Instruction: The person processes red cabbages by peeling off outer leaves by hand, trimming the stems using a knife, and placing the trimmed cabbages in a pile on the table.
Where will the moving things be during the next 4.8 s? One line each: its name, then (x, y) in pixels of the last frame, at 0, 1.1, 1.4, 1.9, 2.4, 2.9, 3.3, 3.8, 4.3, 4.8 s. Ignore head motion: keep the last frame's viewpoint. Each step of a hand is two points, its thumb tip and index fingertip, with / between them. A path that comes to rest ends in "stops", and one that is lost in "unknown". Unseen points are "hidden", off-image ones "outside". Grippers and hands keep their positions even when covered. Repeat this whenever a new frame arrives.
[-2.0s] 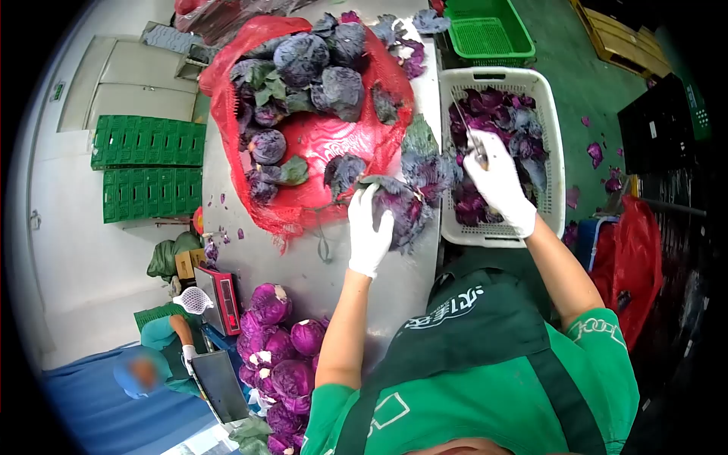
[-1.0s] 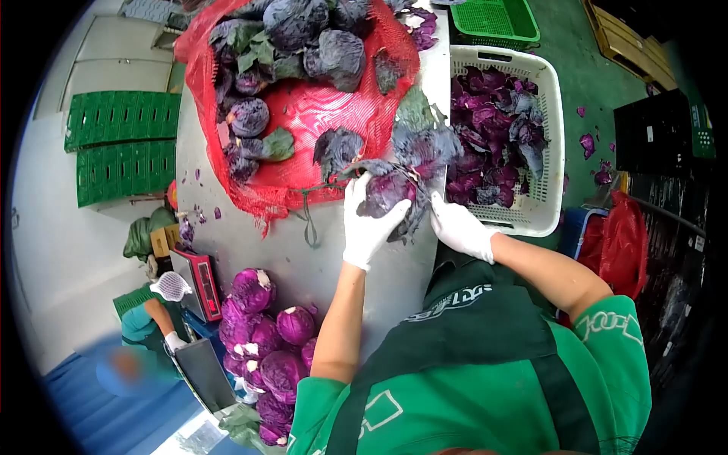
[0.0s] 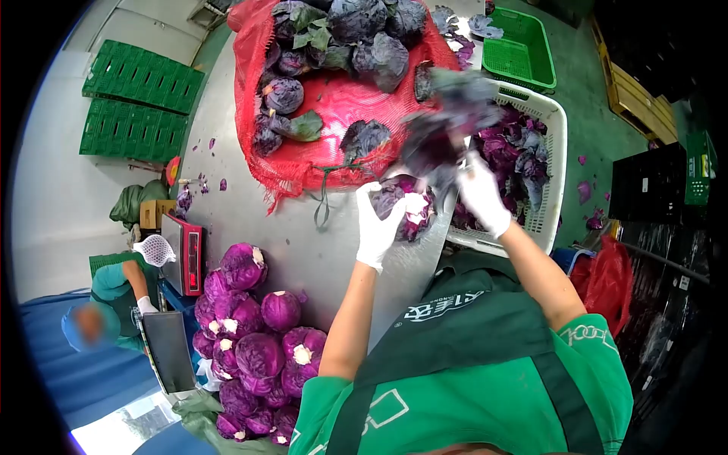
red cabbage: (404, 207) (396, 218) (397, 218) (391, 231) (393, 230) (391, 235) (390, 230) (393, 232) (391, 229) (384, 231)
small knife: (461, 159) (426, 194) (416, 188) (415, 212) (412, 172) (397, 226) (395, 211) (395, 205) (389, 188) (415, 152)
cabbage stem end with purple leaves: hidden hidden hidden hidden (403, 183) (416, 180) (416, 180) (416, 180) (416, 180) (432, 124)
left hand: (398, 201)/(375, 186) (394, 226)/(365, 201) (399, 226)/(372, 201) (395, 235)/(361, 223) (390, 233)/(359, 210) (395, 244)/(358, 225) (401, 230)/(363, 215) (399, 237)/(367, 213) (391, 233)/(367, 208) (384, 239)/(351, 214)
right hand: (463, 171)/(464, 159) (438, 209)/(437, 193) (426, 196)/(419, 177) (428, 224)/(425, 202) (426, 185)/(422, 164) (421, 235)/(413, 209) (420, 214)/(412, 195) (418, 212)/(410, 188) (409, 205)/(402, 193) (419, 175)/(425, 158)

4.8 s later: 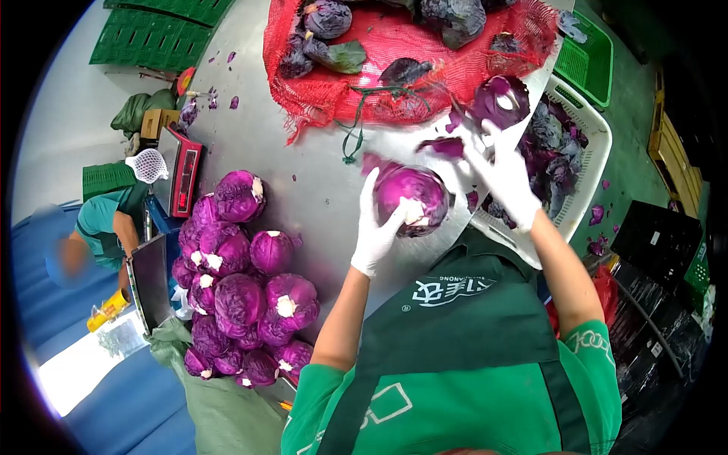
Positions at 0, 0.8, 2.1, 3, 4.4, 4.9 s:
red cabbage: (412, 200) (416, 205) (419, 204) (418, 201) (399, 216) (395, 221)
small knife: (469, 124) (425, 184) (421, 177) (422, 198) (422, 160) (421, 192)
cabbage stem end with purple leaves: (500, 102) (511, 119) stops
left hand: (409, 209)/(378, 170) (435, 231)/(394, 180) (429, 227)/(397, 173) (437, 229)/(392, 175) (420, 245)/(385, 195) (410, 234)/(377, 197)
right hand: (467, 151)/(477, 134) (448, 203)/(442, 181) (431, 199)/(433, 170) (439, 217)/(442, 178) (437, 185)/(433, 162) (407, 213)/(412, 200)

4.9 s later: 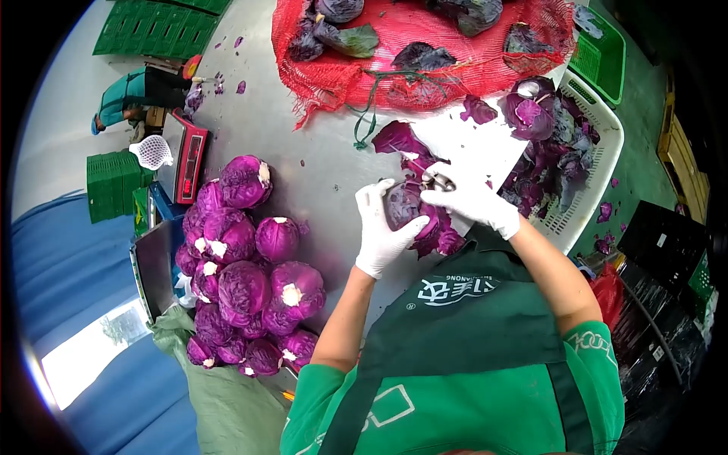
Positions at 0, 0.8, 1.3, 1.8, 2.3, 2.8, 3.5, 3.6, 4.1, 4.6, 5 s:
red cabbage: (408, 209) (403, 226) (404, 226) (402, 206) (416, 193) (410, 187) (419, 193) (415, 203) (409, 199) (416, 191) (421, 205)
small knife: (436, 180) (413, 204) (417, 197) (467, 194) (445, 163) (417, 186) (448, 134) (444, 121) (435, 191) (460, 188) (442, 139)
left hand: (423, 223)/(389, 184) (415, 240)/(379, 202) (412, 239)/(381, 200) (372, 211)/(377, 198) (426, 222)/(397, 164) (432, 214)/(387, 159) (432, 219)/(391, 163) (424, 233)/(387, 175) (427, 221)/(376, 175) (432, 213)/(393, 164) (432, 228)/(408, 172)
right hand: (421, 201)/(426, 188) (422, 228)/(425, 197) (430, 224)/(434, 207) (450, 198)/(455, 173) (450, 180)/(450, 159) (433, 204)/(437, 165) (458, 137)/(448, 128) (455, 133)/(450, 122) (455, 208)/(454, 192) (474, 195)/(470, 183) (437, 161)/(451, 142)

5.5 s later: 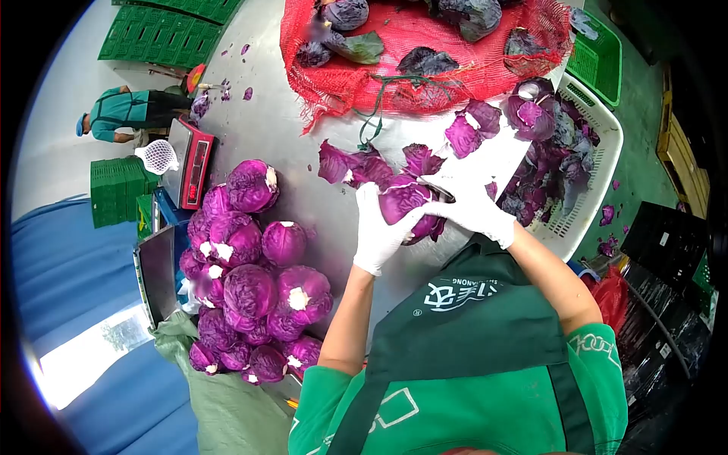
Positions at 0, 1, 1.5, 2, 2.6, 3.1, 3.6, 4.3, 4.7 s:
red cabbage: (407, 208) (396, 235) (446, 211) (455, 202) (458, 200) (454, 189) (458, 180) (468, 177) (470, 177)
small knife: (432, 187) (406, 146) (453, 196) (545, 147) (510, 172) (484, 172) (500, 157) (473, 170) (467, 158)
left hand: (415, 212)/(374, 180) (408, 250)/(372, 217) (451, 230)/(440, 180) (457, 217)/(437, 176) (461, 217)/(438, 175) (425, 189)/(455, 179) (462, 215)/(436, 154) (486, 205)/(458, 149) (484, 205)/(454, 148)
right hand: (425, 206)/(422, 175) (412, 182)/(417, 159) (469, 208)/(467, 185) (529, 149)/(535, 134) (510, 181)/(512, 180) (488, 189)/(495, 170) (490, 163)/(489, 142) (487, 196)/(497, 160) (491, 178)/(485, 150)

